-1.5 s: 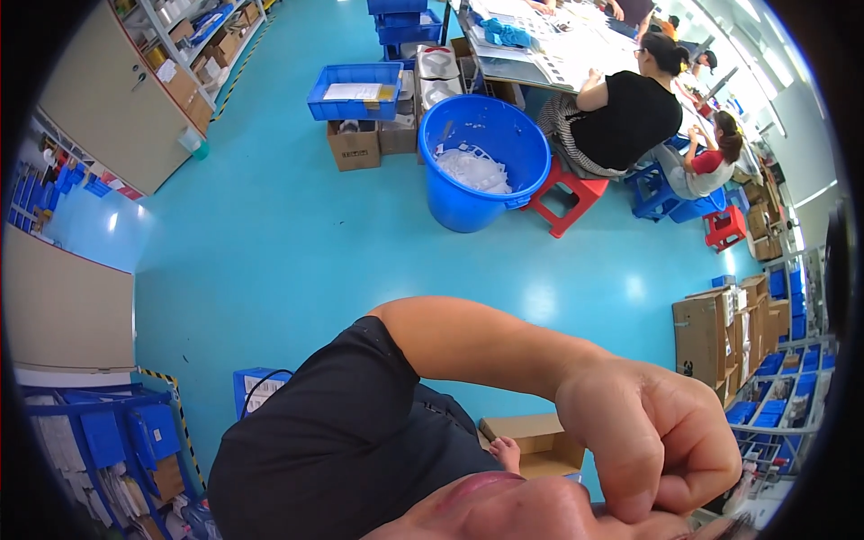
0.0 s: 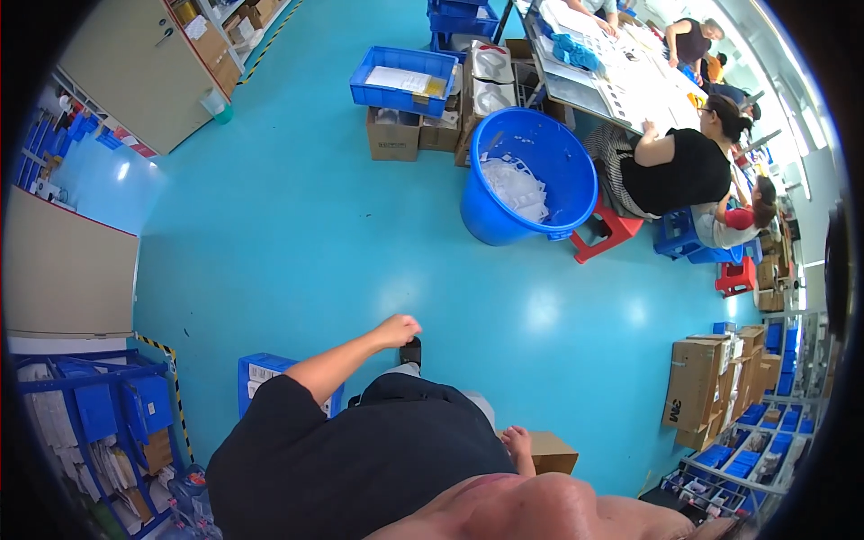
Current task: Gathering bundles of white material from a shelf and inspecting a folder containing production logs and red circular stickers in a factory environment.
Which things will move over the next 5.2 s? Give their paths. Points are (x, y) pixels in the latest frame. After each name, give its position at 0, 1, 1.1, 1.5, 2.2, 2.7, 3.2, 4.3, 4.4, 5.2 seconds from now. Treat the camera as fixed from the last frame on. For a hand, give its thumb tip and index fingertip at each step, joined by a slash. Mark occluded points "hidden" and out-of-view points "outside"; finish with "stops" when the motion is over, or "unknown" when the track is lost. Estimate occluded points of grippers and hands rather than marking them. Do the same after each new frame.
blue plastic bin with paperwork: (404, 81) (404, 81) (404, 81) (404, 81) (404, 81) (404, 81) (404, 81) (405, 87) (405, 86) (380, 93)
left hand: (421, 328)/(420, 333) (320, 211)/(316, 220) (314, 208)/(310, 217) (273, 131)/(269, 136) (308, 47)/(304, 50) (352, 21)/(350, 23) (371, 22)/(371, 24) (406, 63)/(409, 67) (406, 63)/(409, 67) (401, 70)/(404, 74)
right hand: (509, 427)/(510, 425) (472, 234)/(474, 237) (461, 215)/(464, 218) (388, 171)/(393, 176) (356, 83)/(360, 90) (325, 76)/(324, 83) (346, 71)/(346, 78) (385, 110)/(383, 118) (385, 109)/(383, 117) (336, 108)/(333, 116)

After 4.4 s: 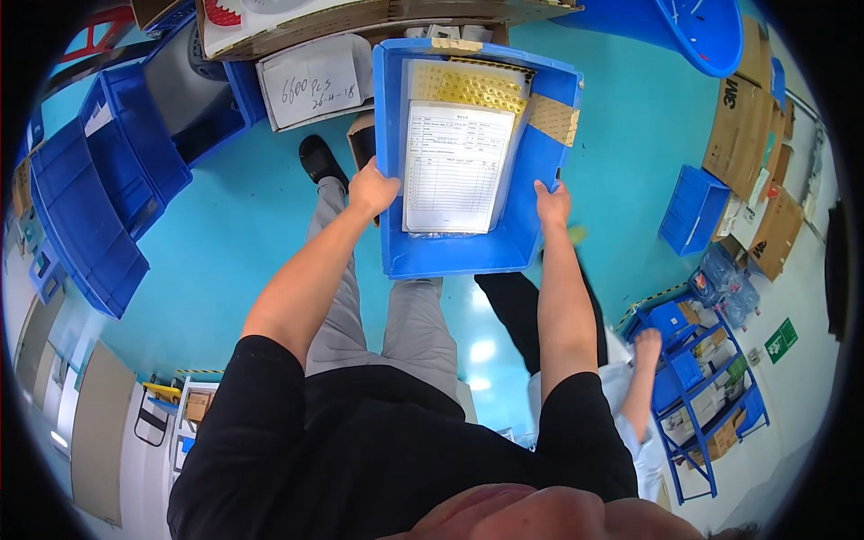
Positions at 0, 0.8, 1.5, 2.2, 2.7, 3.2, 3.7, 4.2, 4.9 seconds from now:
blue plastic bin with paperwork: (470, 158) (498, 205) (452, 185) (434, 159) (414, 153) (401, 148) (396, 143) (393, 170) (393, 170)
left hand: (394, 180)/(386, 166) (471, 190)/(474, 177) (452, 132)/(456, 126) (343, 166)/(337, 154) (346, 201)/(336, 183) (336, 217)/(314, 207) (370, 257)/(336, 245) (451, 324)/(431, 316) (455, 260)/(447, 262)
right hand: (538, 183)/(548, 182) (538, 262)/(545, 259) (465, 251)/(469, 251) (494, 221)/(497, 214) (509, 188)/(518, 179) (498, 232)/(513, 215) (522, 266)/(525, 252) (561, 254)/(560, 244) (494, 170)/(485, 146)

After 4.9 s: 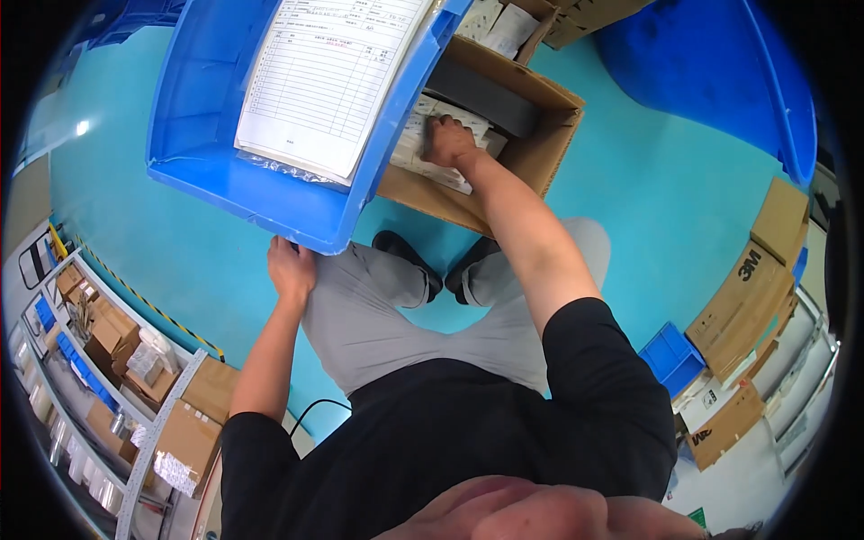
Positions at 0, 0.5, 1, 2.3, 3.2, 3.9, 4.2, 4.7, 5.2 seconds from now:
banded bundle of white 3M strips: (435, 131) (438, 131) (439, 141) (472, 189) (504, 223) (516, 197) (510, 197) (511, 202) (508, 226)
left hand: (304, 235)/(295, 234) (305, 230)/(296, 223) (455, 198)/(440, 183) (458, 159)/(494, 143) (476, 149)/(480, 146) (469, 169)/(465, 161) (477, 187)/(463, 166) (483, 203)/(460, 172) (479, 213)/(467, 189)
right hand: (428, 155)/(434, 123) (428, 161)/(433, 125) (457, 183)/(473, 139) (506, 227)/(520, 193) (560, 294)/(539, 223) (571, 220)/(566, 192) (554, 208)/(561, 183) (567, 207)/(568, 188) (597, 228)/(581, 186)

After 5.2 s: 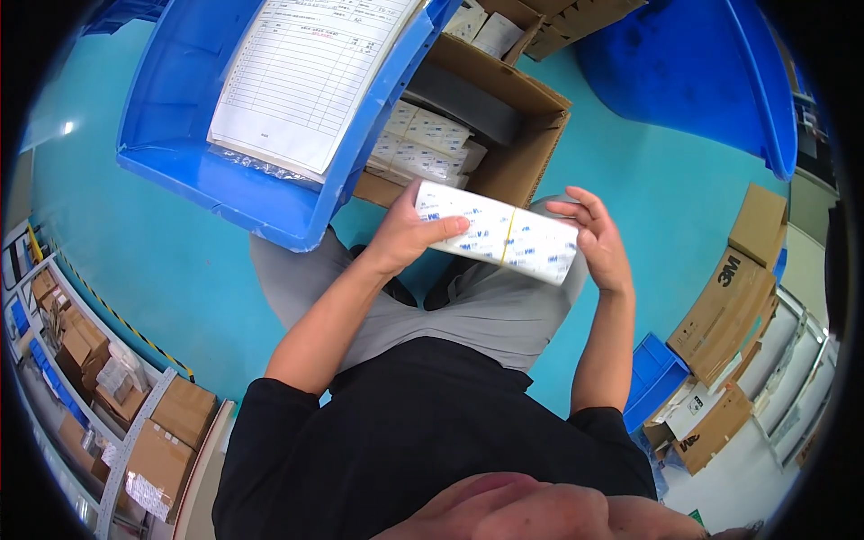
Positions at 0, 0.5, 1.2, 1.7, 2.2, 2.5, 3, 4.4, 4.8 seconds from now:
banded bundle of white 3M strips: (495, 232) (487, 251) (466, 201) stops
left hand: (464, 217)/(450, 193) (473, 230)/(463, 198) (457, 193)/(454, 173) stops
right hand: (591, 230)/(570, 190) (490, 285)/(484, 242) (457, 222)/(468, 194) stops

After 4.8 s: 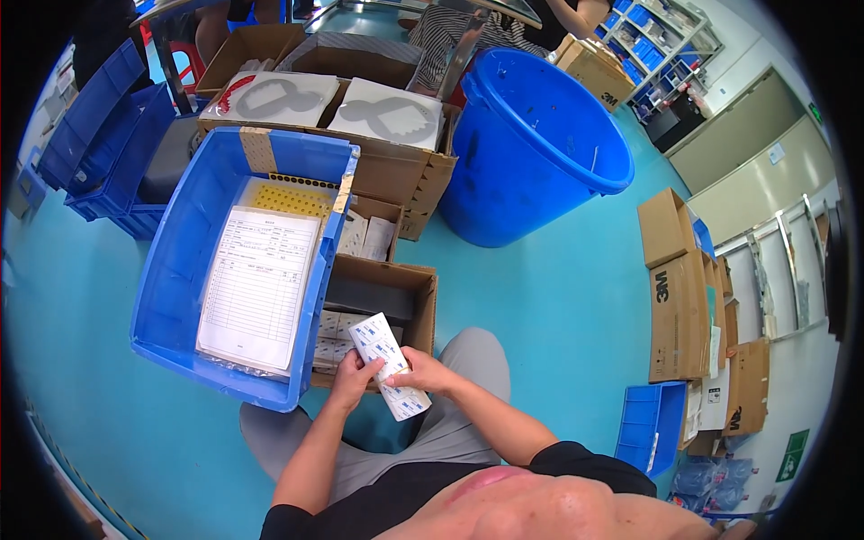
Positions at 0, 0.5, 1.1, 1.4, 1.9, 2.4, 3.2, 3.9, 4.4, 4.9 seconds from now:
banded bundle of white 3M strips: (389, 366) (390, 367) (388, 366) (389, 370) (438, 327) (453, 330) (452, 330) (442, 336) (391, 336) (351, 331)
left hand: (380, 361)/(375, 349) (381, 363)/(376, 350) (380, 361)/(377, 349) (378, 363)/(375, 352) (365, 353)/(371, 349) (367, 353)/(372, 350) (367, 353)/(372, 350) (364, 359)/(369, 356) (381, 388)/(374, 382) (383, 391)/(378, 389)

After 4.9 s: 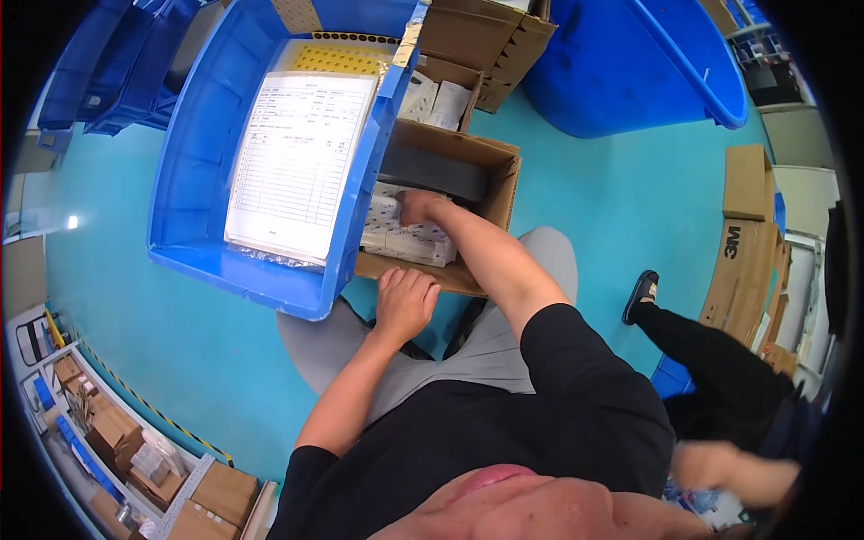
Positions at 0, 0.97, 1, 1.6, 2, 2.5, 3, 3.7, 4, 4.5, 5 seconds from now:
left hand: (437, 287)/(433, 284) (437, 288)/(431, 282) (435, 290)/(429, 281) (335, 320)/(323, 327) (339, 316)/(329, 319) (355, 375)/(346, 377) (355, 444)/(335, 439) (313, 442)/(297, 435) (357, 453)/(331, 444) (552, 455)/(530, 447) (676, 312)/(666, 299)
right hand: (405, 224)/(403, 204) (412, 226)/(413, 201) (410, 231)/(410, 207) (533, 254)/(546, 262) (531, 256)/(545, 263) (543, 310)/(555, 315) (550, 412)/(552, 409) (523, 516)/(521, 515) (548, 512)/(543, 511) (587, 529)/(581, 528) (688, 464)/(682, 465)

